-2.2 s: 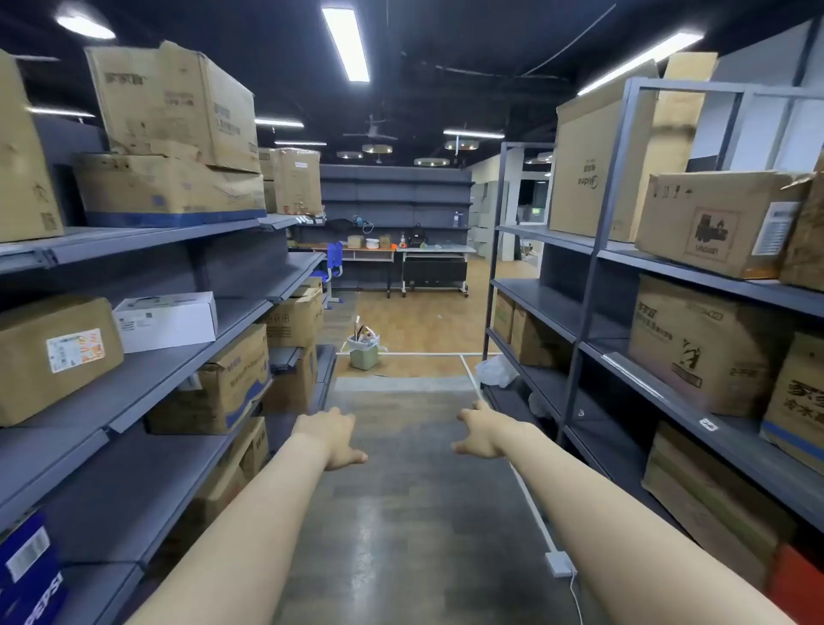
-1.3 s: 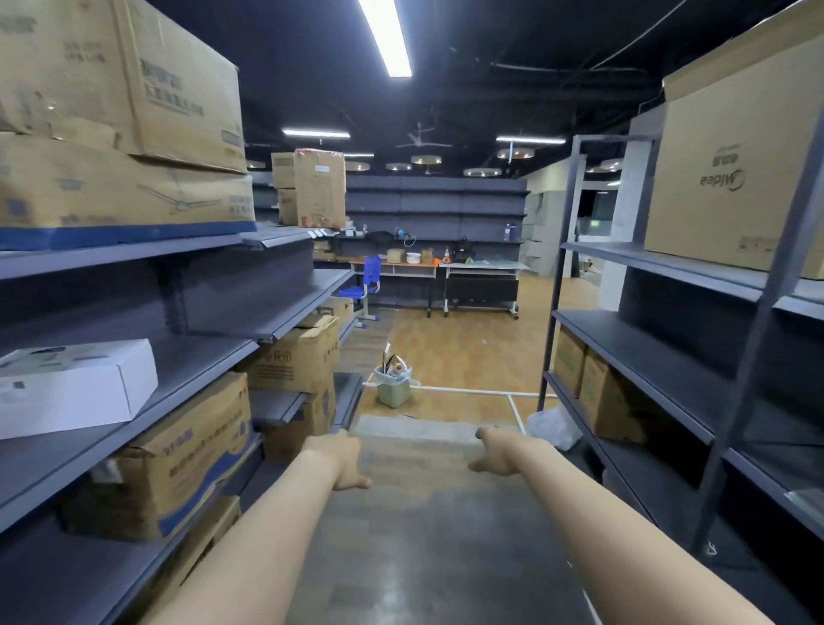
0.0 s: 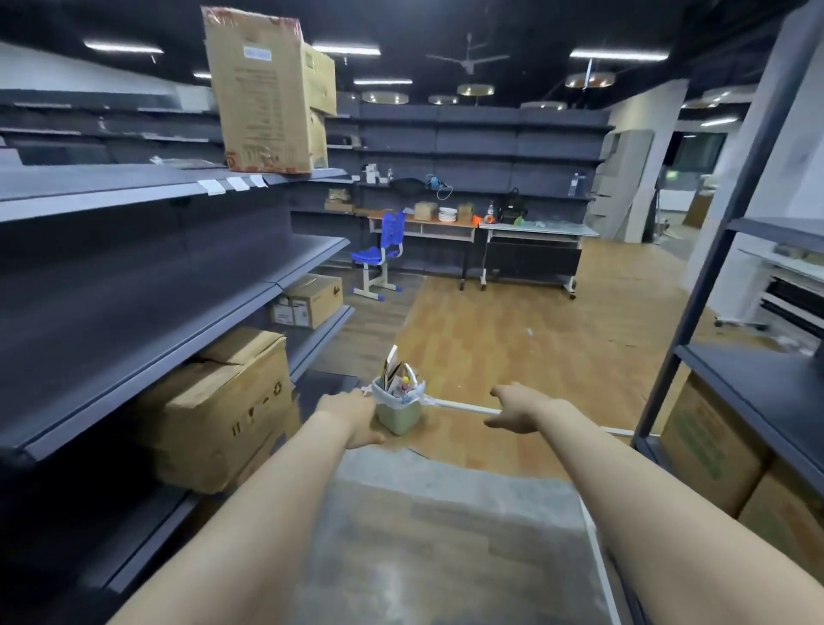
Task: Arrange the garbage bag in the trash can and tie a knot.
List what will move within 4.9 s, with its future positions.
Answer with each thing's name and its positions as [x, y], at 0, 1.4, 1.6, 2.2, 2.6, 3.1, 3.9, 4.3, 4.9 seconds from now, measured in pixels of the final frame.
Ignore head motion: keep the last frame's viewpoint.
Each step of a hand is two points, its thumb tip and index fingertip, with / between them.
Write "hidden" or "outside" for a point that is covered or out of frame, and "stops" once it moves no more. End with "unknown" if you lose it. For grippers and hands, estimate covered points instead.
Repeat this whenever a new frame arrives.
left hand: [389, 434]/[373, 398] [475, 296]/[458, 294] [466, 295]/[451, 295] [475, 290]/[460, 292] [483, 295]/[470, 300] [452, 302]/[438, 306] [408, 354]/[398, 356] [391, 389]/[384, 381] [403, 413]/[391, 402]
right hand: [485, 421]/[494, 396] [515, 286]/[510, 278] [500, 278]/[493, 272] [487, 271]/[476, 269] [483, 275]/[472, 274] [452, 287]/[439, 287] [425, 334]/[413, 334] [418, 363]/[405, 357] [423, 381]/[408, 367]

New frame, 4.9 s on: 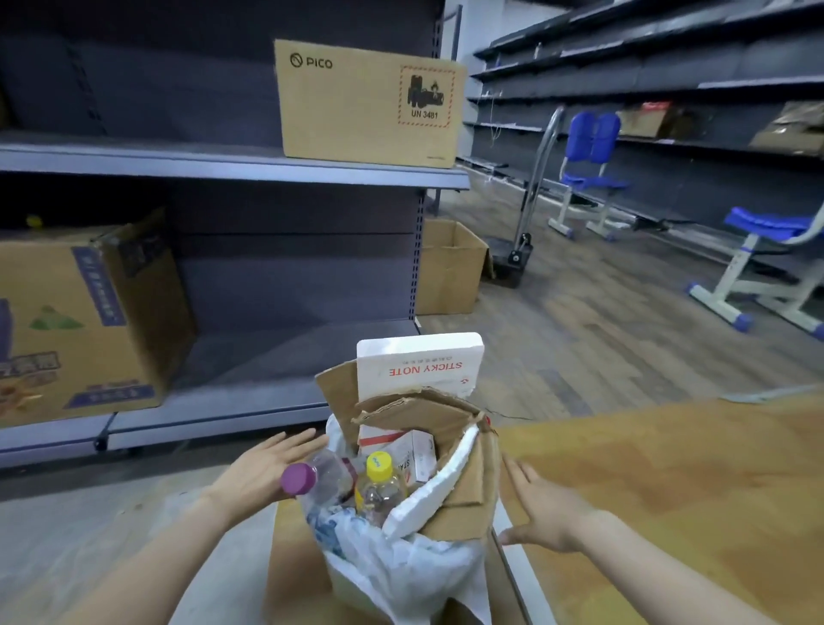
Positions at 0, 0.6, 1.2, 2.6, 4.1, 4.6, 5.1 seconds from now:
light green trash can: [373, 593] [391, 594] [390, 609] stops
white plastic garbage bag: [393, 561] [398, 568] [400, 596] stops
clear soda water bottle with purple cap: [324, 477] [324, 477] [324, 477] [324, 477] [430, 515] [371, 478] [375, 467]
flat white sticky note box: [418, 367] [418, 367] [418, 367] [357, 381] [324, 427] stops
left hand: [294, 543]/[319, 474] [376, 573]/[333, 551] [278, 550]/[263, 542] [361, 443]/[354, 401] [442, 530]/[430, 505] [373, 415]/[375, 401] [285, 415]/[277, 384]
right hand: [492, 535]/[502, 442] [476, 536]/[493, 444] [496, 488]/[497, 428] [462, 438]/[459, 380] [467, 450]/[452, 406] [474, 458]/[458, 414] [502, 481]/[487, 431]

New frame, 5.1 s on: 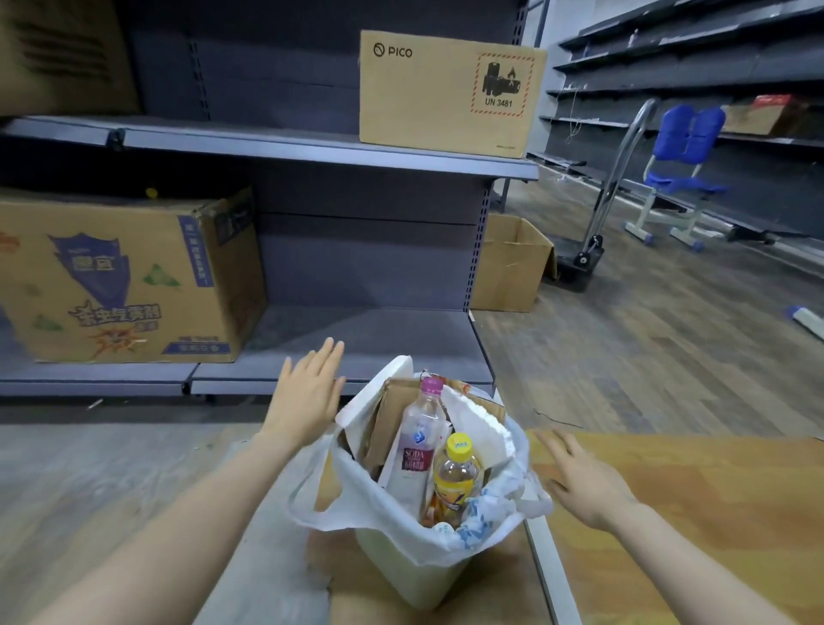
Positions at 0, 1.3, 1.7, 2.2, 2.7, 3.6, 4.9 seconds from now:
white plastic garbage bag: [425, 531] [410, 543] [406, 555] [426, 580] outside [457, 595] [56, 586]
left hand: [342, 378]/[337, 349] [240, 522]/[284, 483] [239, 471]/[277, 447] [228, 471]/[276, 432] [296, 431]/[314, 394] [340, 336]/[361, 328] [303, 327]/[313, 309]
right hand: [545, 476]/[534, 424] [538, 532]/[520, 484] [540, 521]/[534, 512] [572, 489]/[553, 473] [551, 449]/[555, 458] [496, 306]/[502, 319] [281, 368]/[301, 320]

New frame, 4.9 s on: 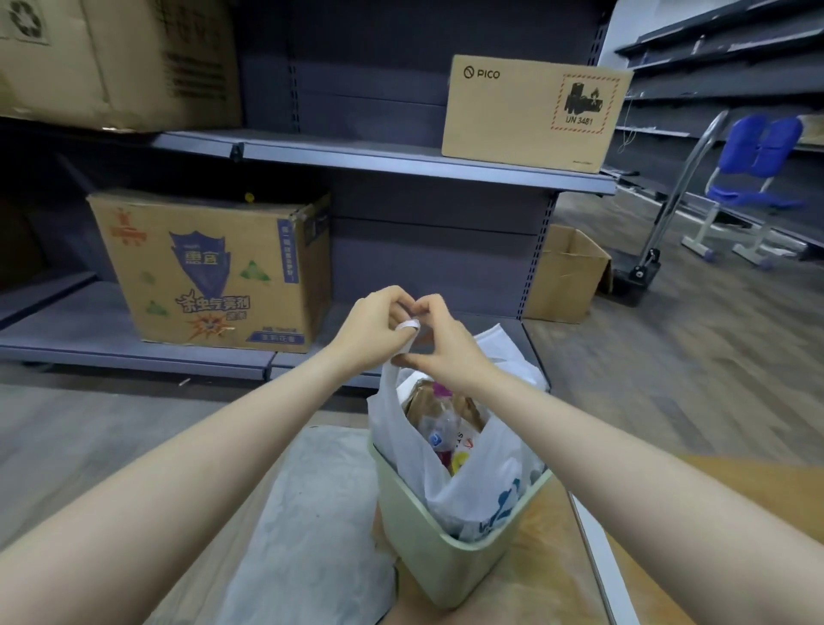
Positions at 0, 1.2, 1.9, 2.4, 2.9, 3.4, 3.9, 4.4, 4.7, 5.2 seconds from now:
white plastic garbage bag: [457, 464] [452, 455] [453, 446] [455, 447] [467, 470] [474, 465] [480, 456] [499, 416] [483, 413] [452, 443]
left hand: [411, 324]/[419, 309] [412, 482]/[389, 450] [411, 474]/[388, 442] [409, 479]/[387, 448] [389, 435]/[363, 431] [430, 349]/[420, 358] [424, 332]/[432, 374] [468, 274]/[460, 315] [434, 278]/[430, 313] [420, 330]/[434, 340]
right hand: [392, 359]/[409, 318] [399, 318]/[392, 330] [391, 300]/[384, 312] [401, 307]/[397, 318] [423, 330]/[420, 336] [462, 386]/[472, 342] [485, 295]/[495, 320] [497, 234]/[500, 255] [487, 241]/[471, 255] [398, 306]/[420, 334]

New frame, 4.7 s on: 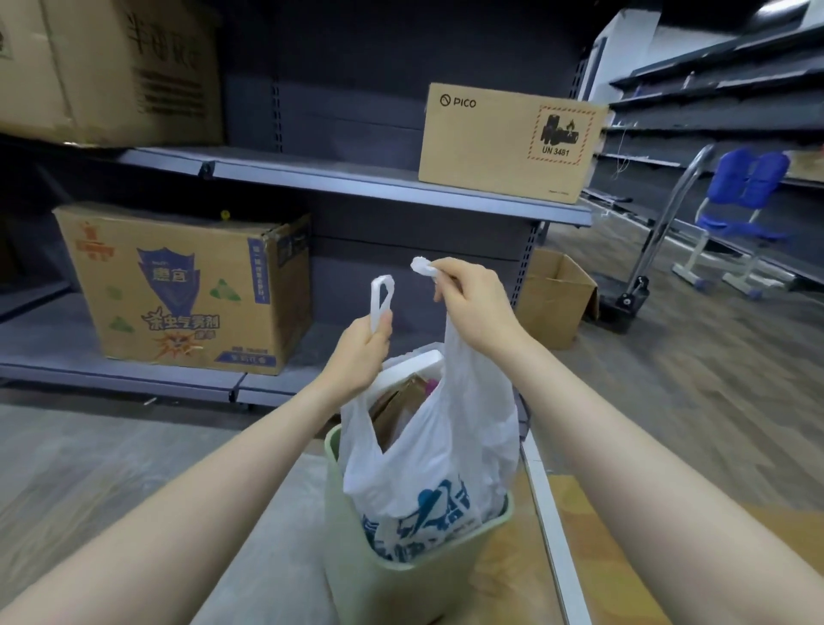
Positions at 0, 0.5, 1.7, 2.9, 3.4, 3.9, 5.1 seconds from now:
light green trash can: [406, 570] [406, 570] [406, 570] [406, 570] [406, 570] [406, 570] [456, 571]
white plastic garbage bag: [431, 457] [396, 489] [365, 516] [347, 500] [365, 493] [393, 489] [456, 481]
left hand: [388, 309]/[381, 347] [374, 363]/[389, 374] [318, 413]/[320, 427] [307, 356]/[316, 373] [304, 375]/[309, 388] [272, 406]/[279, 413] [382, 532]/[386, 534]
right hand: [442, 274]/[426, 287] [348, 339]/[371, 368] [327, 408]/[350, 426] [351, 467]/[370, 473] [397, 502]/[412, 516] [421, 425]/[462, 437] [518, 459]/[516, 458]

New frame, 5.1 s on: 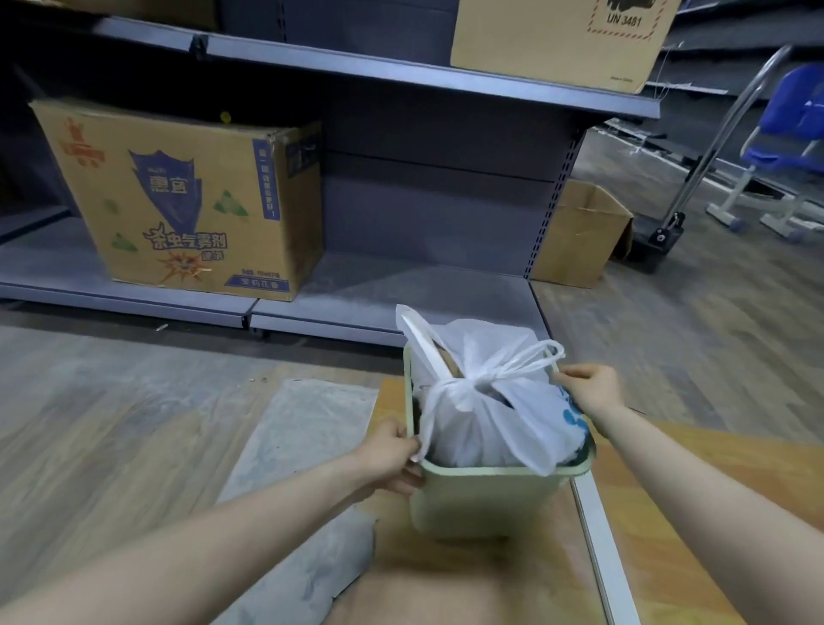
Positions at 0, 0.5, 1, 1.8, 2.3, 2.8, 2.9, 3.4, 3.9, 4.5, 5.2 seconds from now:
light green trash can: [487, 487] [470, 490] [470, 490] [470, 490] [470, 490] [470, 490] [470, 490] [470, 490] [470, 490] [470, 490] [480, 468]
white plastic garbage bag: [489, 399] [488, 388] [481, 391] [479, 395] [468, 412] [467, 402] [467, 399] [486, 386] [482, 387] [467, 388] [480, 376]
left hand: [411, 446]/[416, 448] [463, 366]/[432, 344] [465, 385]/[452, 379] [433, 362]/[418, 348] [409, 342]/[418, 356] [391, 368]/[407, 366] [379, 371]/[402, 369] [419, 348]/[432, 355] [420, 347]/[417, 362] [405, 367]/[396, 370] [419, 427]/[419, 349]
right hand: [554, 380]/[552, 380] [538, 336]/[526, 306] [502, 375]/[505, 375] [592, 415]/[552, 388] [557, 400]/[529, 392] [474, 376]/[507, 387] [479, 377]/[510, 390] [515, 372]/[509, 379] [493, 368]/[529, 374] [477, 391]/[510, 405] [537, 368]/[542, 370]

